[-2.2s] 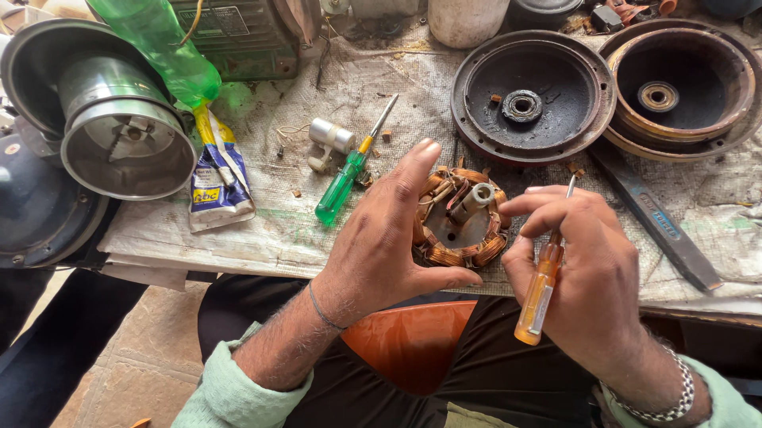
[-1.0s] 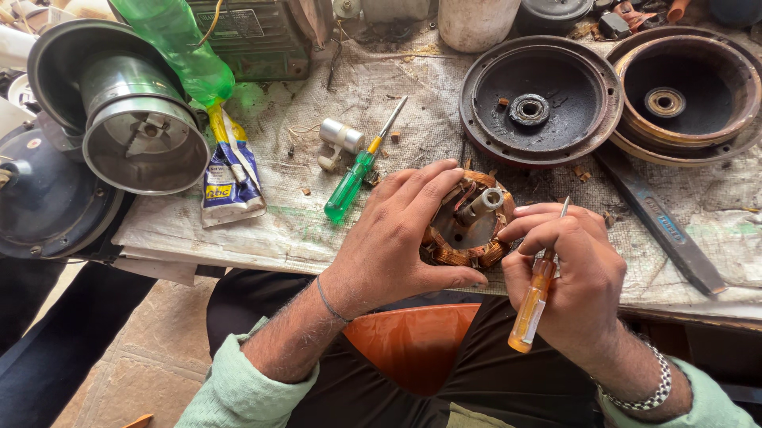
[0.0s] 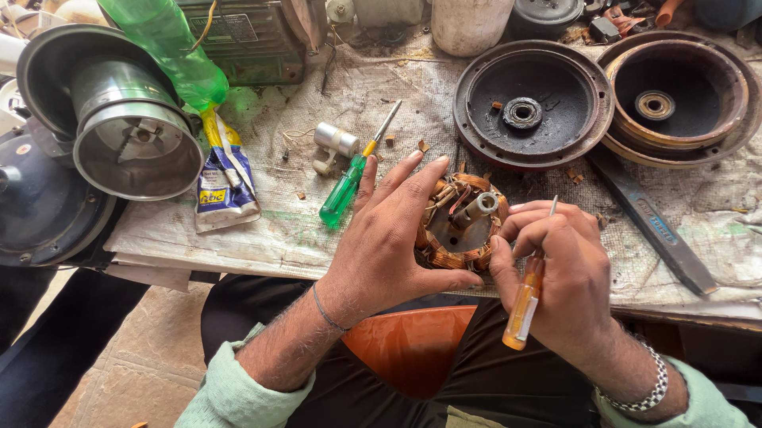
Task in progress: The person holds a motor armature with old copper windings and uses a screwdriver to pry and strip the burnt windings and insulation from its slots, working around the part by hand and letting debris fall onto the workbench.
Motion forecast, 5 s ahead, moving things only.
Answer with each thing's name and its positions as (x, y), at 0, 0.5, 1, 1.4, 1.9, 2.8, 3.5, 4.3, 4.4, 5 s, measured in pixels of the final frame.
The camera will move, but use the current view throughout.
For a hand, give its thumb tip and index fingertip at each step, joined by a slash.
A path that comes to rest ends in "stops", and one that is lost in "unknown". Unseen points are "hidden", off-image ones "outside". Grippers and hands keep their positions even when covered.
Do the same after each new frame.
orange-handled screwdriver: (530, 285) (519, 286) (547, 290) (605, 282) (564, 294) (560, 301) (558, 307) (526, 333) (529, 332) (522, 335)
left hand: (476, 289)/(441, 159) (477, 284)/(439, 159) (472, 280)/(446, 164) (434, 271)/(442, 158) (452, 267)/(467, 240) (454, 270)/(460, 247) (464, 266)/(464, 250) (463, 263)/(461, 252) (464, 264)/(461, 254) (466, 264)/(452, 265)
right hand: (495, 240)/(519, 249) (490, 244)/(513, 250) (508, 232)/(545, 243) (561, 234)/(588, 210) (507, 256)/(513, 240) (497, 282)/(503, 270) (483, 280)/(493, 268) (472, 287)/(480, 267) (471, 280)/(481, 267) (472, 275)/(485, 266)

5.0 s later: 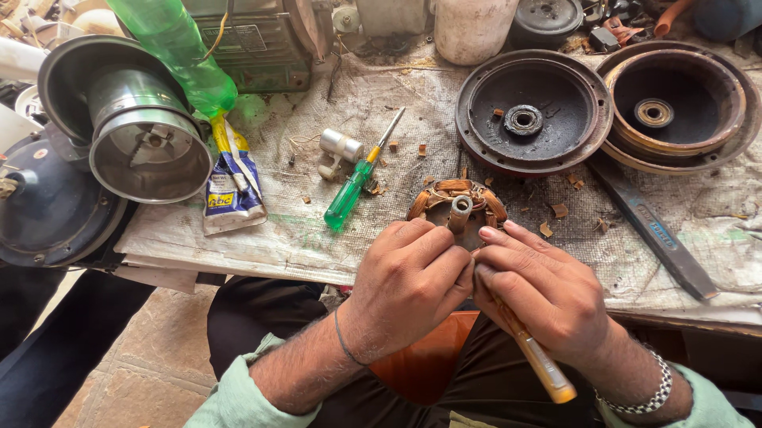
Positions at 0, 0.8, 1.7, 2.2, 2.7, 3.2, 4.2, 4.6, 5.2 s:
orange-handled screwdriver: (524, 339) (538, 336) (529, 337) (546, 330) (532, 331) (507, 336) (528, 339) (524, 342) (517, 342)
left hand: (468, 268)/(454, 269) (462, 270)/(464, 253) (460, 271)/(464, 250) (456, 270)/(466, 250) (455, 270)/(464, 250) (453, 271)/(466, 246) (451, 267)/(465, 243) (459, 265)/(462, 248) (437, 274)/(441, 271)

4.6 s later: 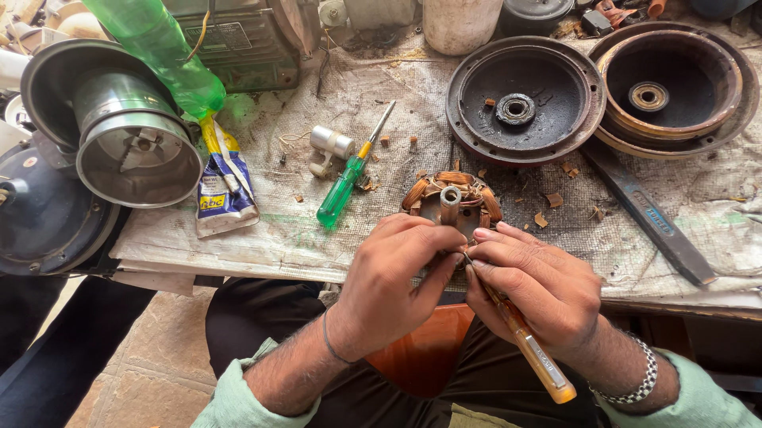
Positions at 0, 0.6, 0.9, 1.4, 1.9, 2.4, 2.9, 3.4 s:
orange-handled screwdriver: (523, 333) (515, 334) (534, 336) (553, 307) (553, 303) (564, 295) (542, 300) (538, 299)
left hand: (455, 258)/(457, 242) (434, 268)/(438, 265) (420, 252)/(427, 248) (401, 226)/(397, 224) (433, 261)/(445, 237) (439, 268)/(444, 248) stops
right hand: (469, 266)/(480, 263) (461, 270)/(470, 266) (467, 275)/(479, 271) (487, 249)/(505, 238) (491, 250)/(510, 238) (511, 257)/(508, 231) (485, 275)/(487, 258) (484, 277)/(486, 264)

